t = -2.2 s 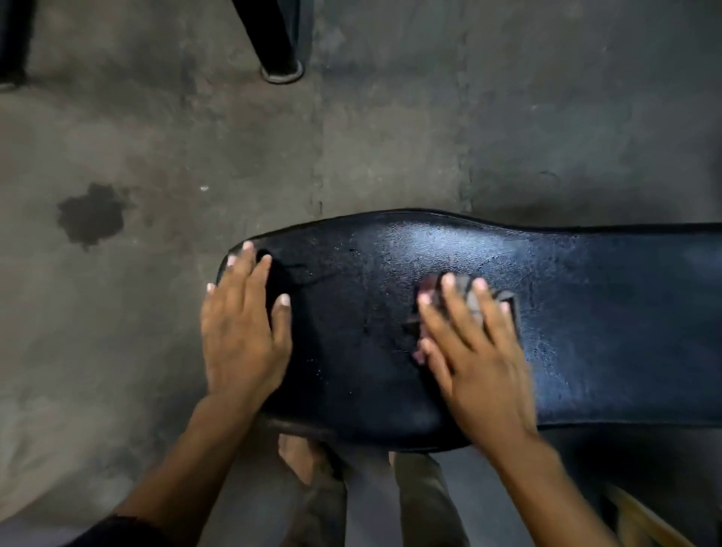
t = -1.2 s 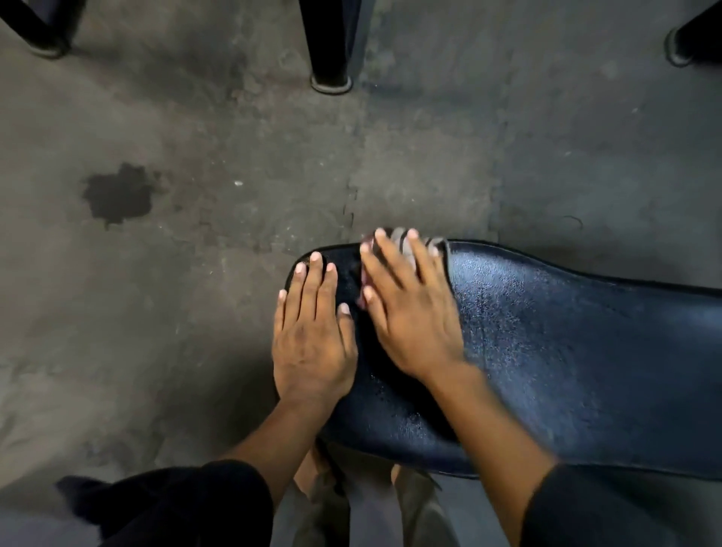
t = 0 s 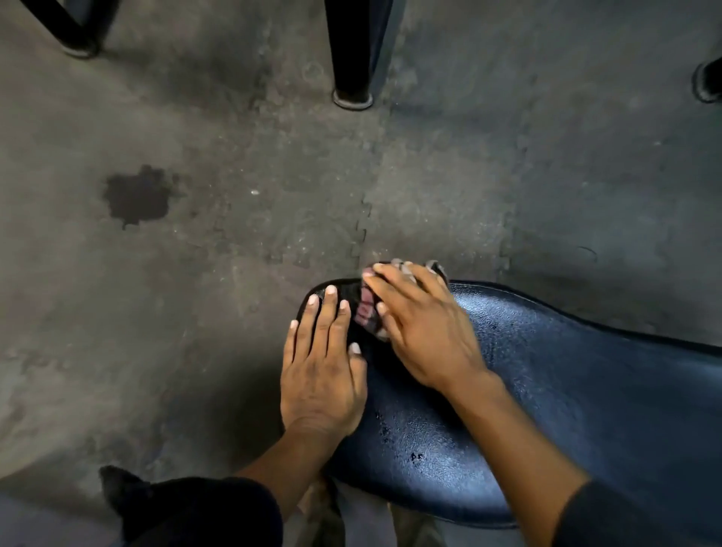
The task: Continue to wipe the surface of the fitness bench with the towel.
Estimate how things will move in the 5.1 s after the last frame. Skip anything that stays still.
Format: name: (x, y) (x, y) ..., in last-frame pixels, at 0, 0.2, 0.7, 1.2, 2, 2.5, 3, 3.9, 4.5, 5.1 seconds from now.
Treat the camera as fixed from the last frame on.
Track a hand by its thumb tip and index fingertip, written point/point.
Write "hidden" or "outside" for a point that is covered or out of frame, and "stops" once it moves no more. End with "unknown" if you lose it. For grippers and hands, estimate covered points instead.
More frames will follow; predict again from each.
striped gray and pink towel: (393, 295) (473, 293) (462, 371) (433, 408) (503, 504) (499, 517) (421, 468) (383, 360) (344, 334) (328, 331)
left hand: (348, 346)/(337, 301) (349, 346)/(339, 302) (349, 345)/(339, 301) (350, 347)/(337, 300) (351, 350)/(341, 304) (342, 380)/(338, 336) (342, 379)/(337, 335) (296, 361)/(278, 323) (286, 366)/(279, 327) (292, 361)/(279, 326)
right hand: (384, 302)/(372, 269) (460, 293)/(461, 267) (445, 402)/(439, 348) (407, 437)/(415, 385) (473, 502)/(505, 478) (479, 519)/(503, 487) (384, 482)/(405, 437) (347, 374)/(360, 332) (314, 358)/(317, 315) (296, 363)/(302, 322)

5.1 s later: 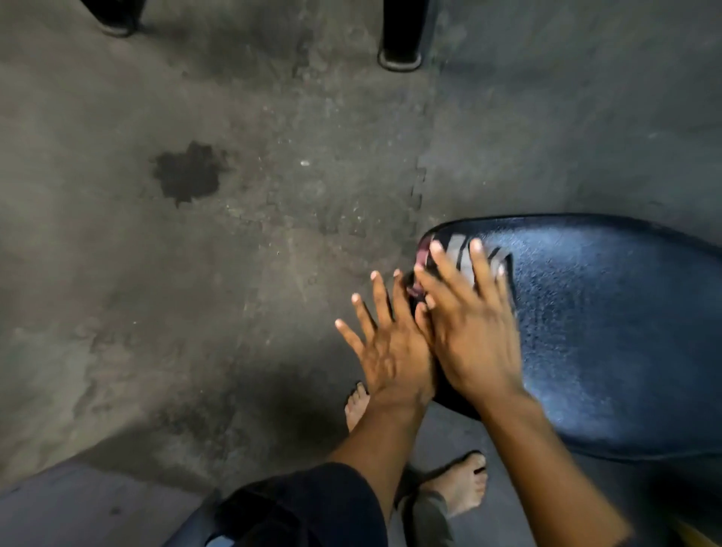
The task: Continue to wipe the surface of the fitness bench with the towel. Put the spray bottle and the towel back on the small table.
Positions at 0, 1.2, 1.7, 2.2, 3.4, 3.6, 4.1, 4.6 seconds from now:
striped gray and pink towel: (461, 268) (438, 324) (548, 492) outside outside outside outside outside
left hand: (416, 304)/(393, 273) (371, 384)/(338, 341) (489, 472)/(461, 389) outside outside outside outside unknown
right hand: (430, 301)/(426, 263) (403, 365)/(393, 332) outside/(522, 497) outside outside outside outside outside

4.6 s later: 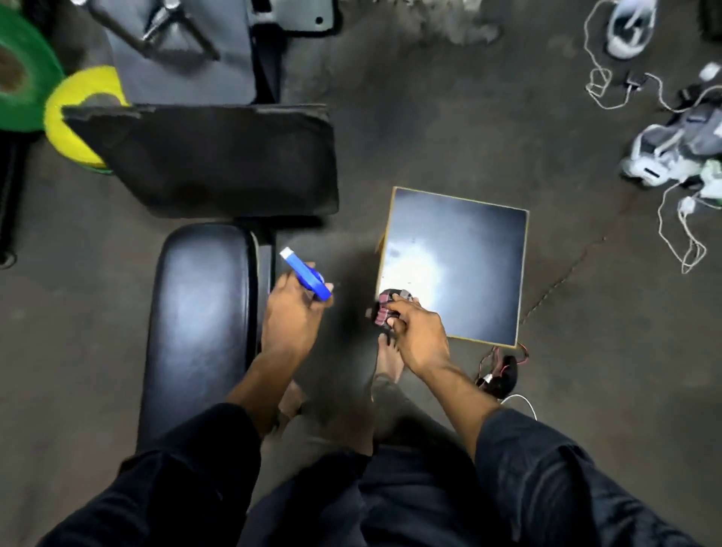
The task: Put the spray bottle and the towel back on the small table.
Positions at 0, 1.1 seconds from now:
striped gray and pink towel: (393, 309) (461, 282)
spray bottle with blue trigger head: (305, 284) (402, 257)
left hand: (324, 294)/(322, 286) (443, 258)/(421, 230)
right hand: (398, 325)/(384, 310) (450, 296)/(442, 275)

